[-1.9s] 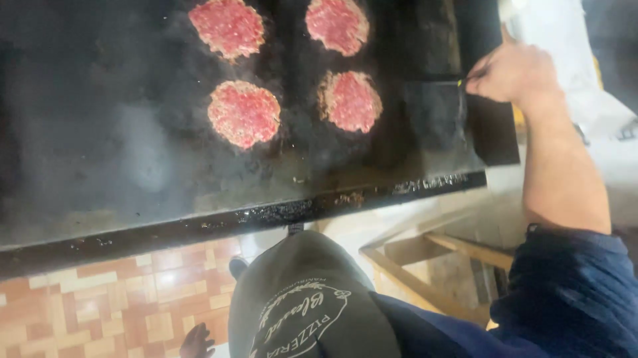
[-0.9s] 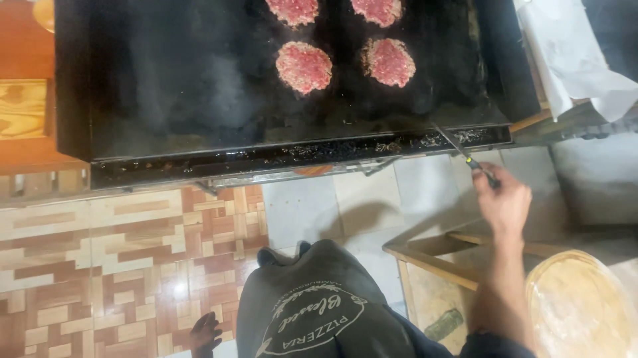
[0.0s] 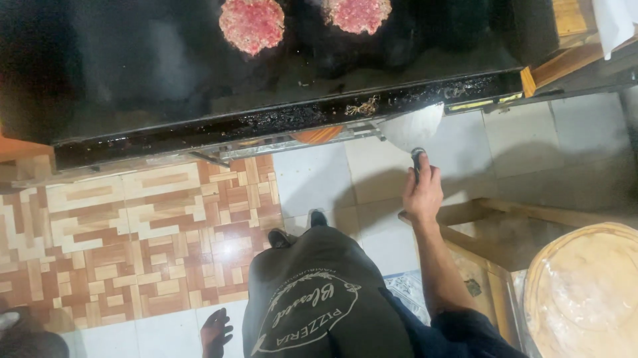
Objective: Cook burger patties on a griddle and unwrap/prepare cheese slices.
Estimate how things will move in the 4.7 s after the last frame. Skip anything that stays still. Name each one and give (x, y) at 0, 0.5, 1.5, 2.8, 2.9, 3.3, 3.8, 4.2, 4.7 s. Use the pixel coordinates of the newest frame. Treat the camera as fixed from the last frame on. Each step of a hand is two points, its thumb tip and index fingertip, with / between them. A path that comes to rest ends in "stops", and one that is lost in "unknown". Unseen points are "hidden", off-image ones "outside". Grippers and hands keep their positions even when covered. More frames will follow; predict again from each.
metal spatula with black and yellow handle: (415, 139) (457, 166) (423, 156) (221, 81) (203, 74) (115, 96) (170, 140) (256, 131) (262, 143)
left hand: (225, 307)/(223, 309) (226, 306)/(223, 306) (227, 315)/(225, 314) (173, 294)/(177, 295) (171, 295)/(176, 296) (187, 311)/(193, 312) (175, 303)/(179, 303) (173, 296)/(177, 296) (180, 291)/(183, 290)
right hand: (411, 171)/(424, 153) (447, 192)/(442, 188) (429, 185)/(435, 176) (222, 49)/(233, 40) (197, 44)/(206, 28) (126, 77)/(124, 62) (215, 139)/(211, 129) (295, 154)/(294, 149) (281, 168)/(280, 165)

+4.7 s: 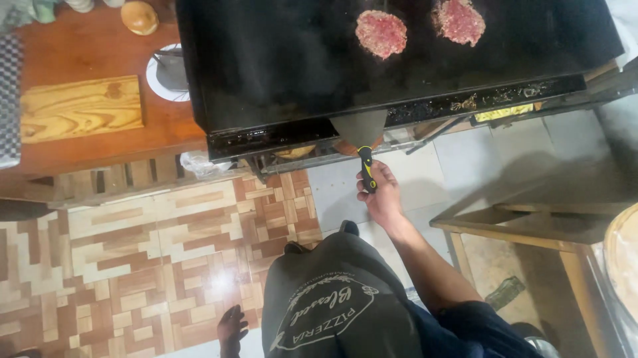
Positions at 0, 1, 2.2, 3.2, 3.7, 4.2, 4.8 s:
metal spatula with black and yellow handle: (362, 140) (417, 115) (333, 131) (307, 155) stops
left hand: (239, 305)/(238, 305) (258, 297)/(256, 298) (264, 298)/(261, 299) (211, 187)/(230, 181) outside outside (465, 275)/(468, 272)
right hand: (376, 165)/(370, 163) (412, 157)/(418, 141) (331, 162)/(331, 160) (336, 243)/(330, 238) (306, 299)/(286, 295) outside outside

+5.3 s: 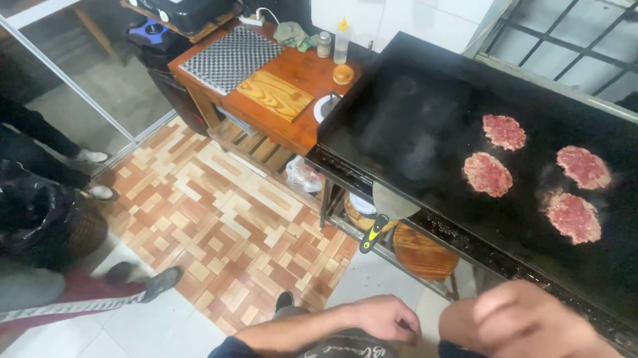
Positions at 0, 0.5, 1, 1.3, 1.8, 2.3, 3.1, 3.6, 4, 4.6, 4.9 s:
stack of cheese slices in plastic wrap: hidden hidden hidden hidden hidden hidden outside outside (204, 8) (251, 100) (252, 98)
left hand: (410, 335)/(415, 334) (281, 257)/(279, 255) (223, 239)/(226, 237) (202, 215)/(205, 214) (186, 153)/(186, 154) (171, 74)/(167, 74) outside outside outside/(208, 5) (244, 93)/(254, 102) (250, 95)/(260, 104)
right hand: (479, 342)/(487, 340) (344, 288)/(346, 281) (290, 242)/(294, 237) (265, 207)/(270, 205) (254, 148)/(259, 148) (238, 79)/(243, 75) (237, 76)/(244, 73) (237, 73)/(245, 70) (228, 54)/(235, 54) (253, 80)/(256, 81) (254, 90)/(259, 91)

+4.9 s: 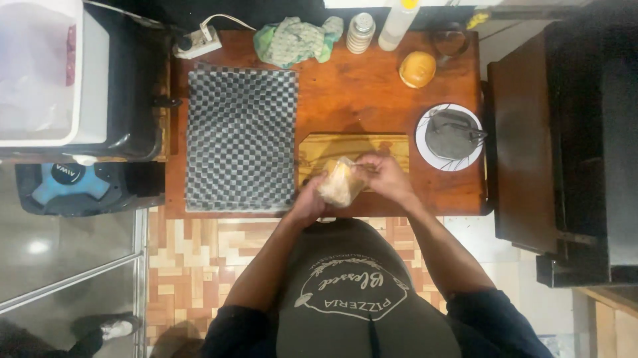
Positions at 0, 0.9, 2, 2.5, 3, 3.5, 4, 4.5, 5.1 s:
stack of cheese slices in plastic wrap: (341, 182) (335, 174) (326, 177) (330, 176) (327, 171) (330, 172) (327, 171) (327, 172) (325, 180)
left hand: (324, 173)/(343, 173) (336, 202)/(319, 185) (320, 188)/(311, 182) (323, 190)/(314, 179) (332, 180)/(324, 176) (302, 199)/(298, 184) (316, 189)/(317, 179) (313, 167)/(311, 157) (320, 170)/(323, 153)
right hand: (352, 177)/(350, 166) (349, 187)/(351, 185) (348, 186)/(347, 175) (353, 179)/(358, 174) (338, 186)/(343, 168) (357, 192)/(363, 181) (336, 194)/(340, 175) (345, 168)/(343, 156) (339, 168)/(338, 157)

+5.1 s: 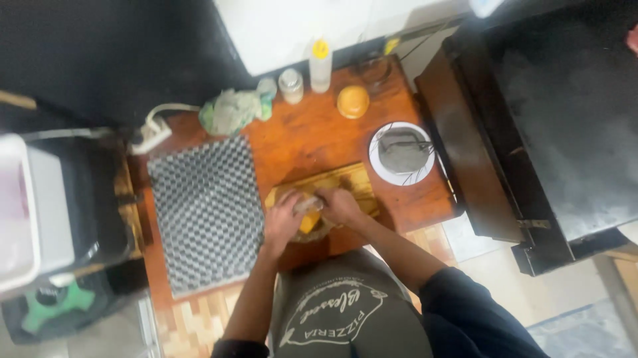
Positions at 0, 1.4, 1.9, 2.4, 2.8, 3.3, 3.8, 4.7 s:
left hand: (303, 210)/(300, 193) (294, 202)/(295, 198) (284, 216)/(279, 217) (299, 234)/(295, 239) (304, 237)/(297, 237) (293, 214)/(286, 210) (292, 193)/(283, 193) (298, 207)/(293, 203)
right hand: (319, 202)/(316, 193) (314, 199)/(320, 196) (331, 208)/(341, 208) (329, 219)/(329, 223) (338, 229)/(344, 228) (329, 203)/(332, 193) (309, 179)/(319, 179) (301, 188)/(301, 187)

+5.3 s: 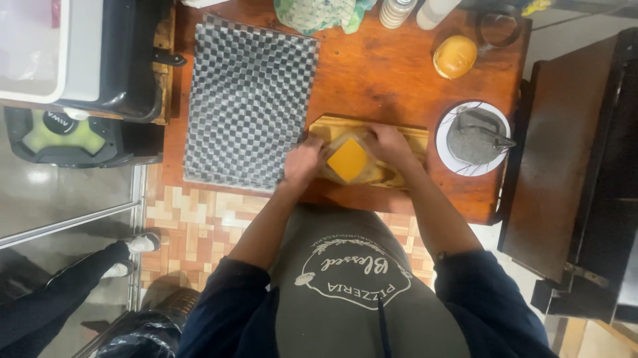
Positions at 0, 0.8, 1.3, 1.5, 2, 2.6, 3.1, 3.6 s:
stack of cheese slices in plastic wrap: (348, 159) (352, 162) (353, 158) (358, 161) (322, 180) (306, 196) (293, 184) (305, 180)
left hand: (328, 149)/(321, 147) (331, 176)/(325, 156) (333, 176)/(331, 158) (341, 180)/(339, 161) (289, 156)/(325, 152) (284, 174)/(309, 170) (264, 169)/(294, 161) (273, 162)/(301, 154)
right hand: (365, 137)/(366, 135) (372, 186)/(374, 174) (350, 180)/(379, 147) (356, 185)/(373, 152) (340, 193)/(344, 160) (315, 182)/(317, 176) (347, 186)/(341, 178) (335, 182)/(332, 185)

